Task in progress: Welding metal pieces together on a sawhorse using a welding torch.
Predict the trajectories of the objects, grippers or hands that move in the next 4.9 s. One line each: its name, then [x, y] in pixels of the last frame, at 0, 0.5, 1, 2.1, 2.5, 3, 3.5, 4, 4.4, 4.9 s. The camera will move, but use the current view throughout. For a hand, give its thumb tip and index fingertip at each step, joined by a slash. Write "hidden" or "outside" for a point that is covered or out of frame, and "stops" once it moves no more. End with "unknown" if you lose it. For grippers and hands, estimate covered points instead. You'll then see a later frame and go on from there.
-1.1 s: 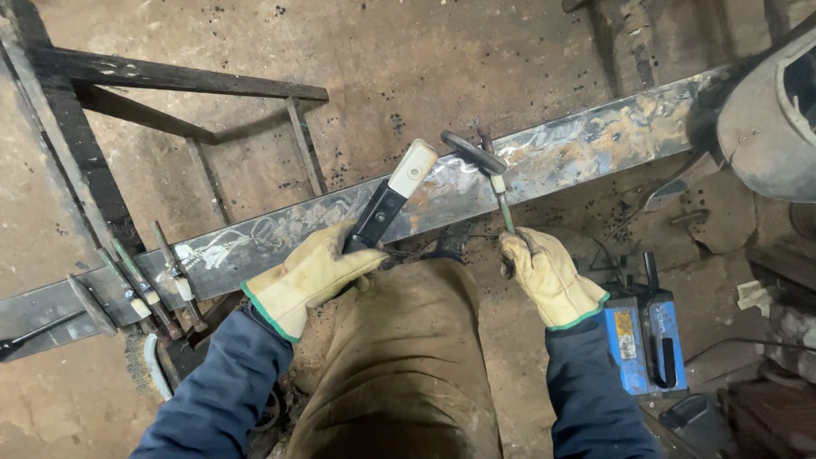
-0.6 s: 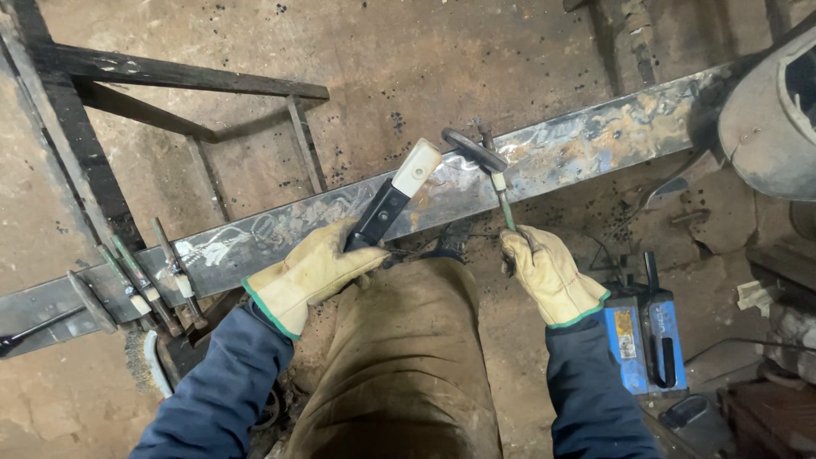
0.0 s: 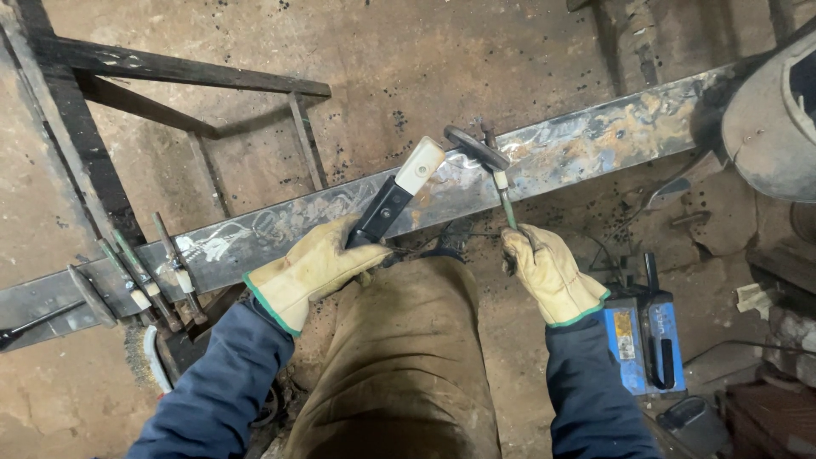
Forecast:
black and white welding electrode holder: [396, 195] [398, 194] [399, 193] [400, 192] [416, 229] [461, 257] [462, 242] [461, 236] [462, 234] [471, 232]
left hand: [383, 256]/[381, 234] [382, 255]/[378, 230] [383, 256]/[380, 233] [383, 254]/[383, 232] [386, 278]/[385, 249] [428, 282]/[431, 234] [430, 271]/[425, 229] [432, 267]/[426, 224] [432, 266]/[425, 224] [439, 266]/[431, 224]
right hand: [518, 236]/[510, 241] [517, 236]/[510, 239] [516, 236]/[510, 241] [517, 237]/[510, 247] [517, 242]/[516, 233] [517, 246]/[513, 243] [515, 245]/[511, 251] [512, 245]/[514, 254] [516, 243]/[515, 251] [532, 237]/[525, 235]

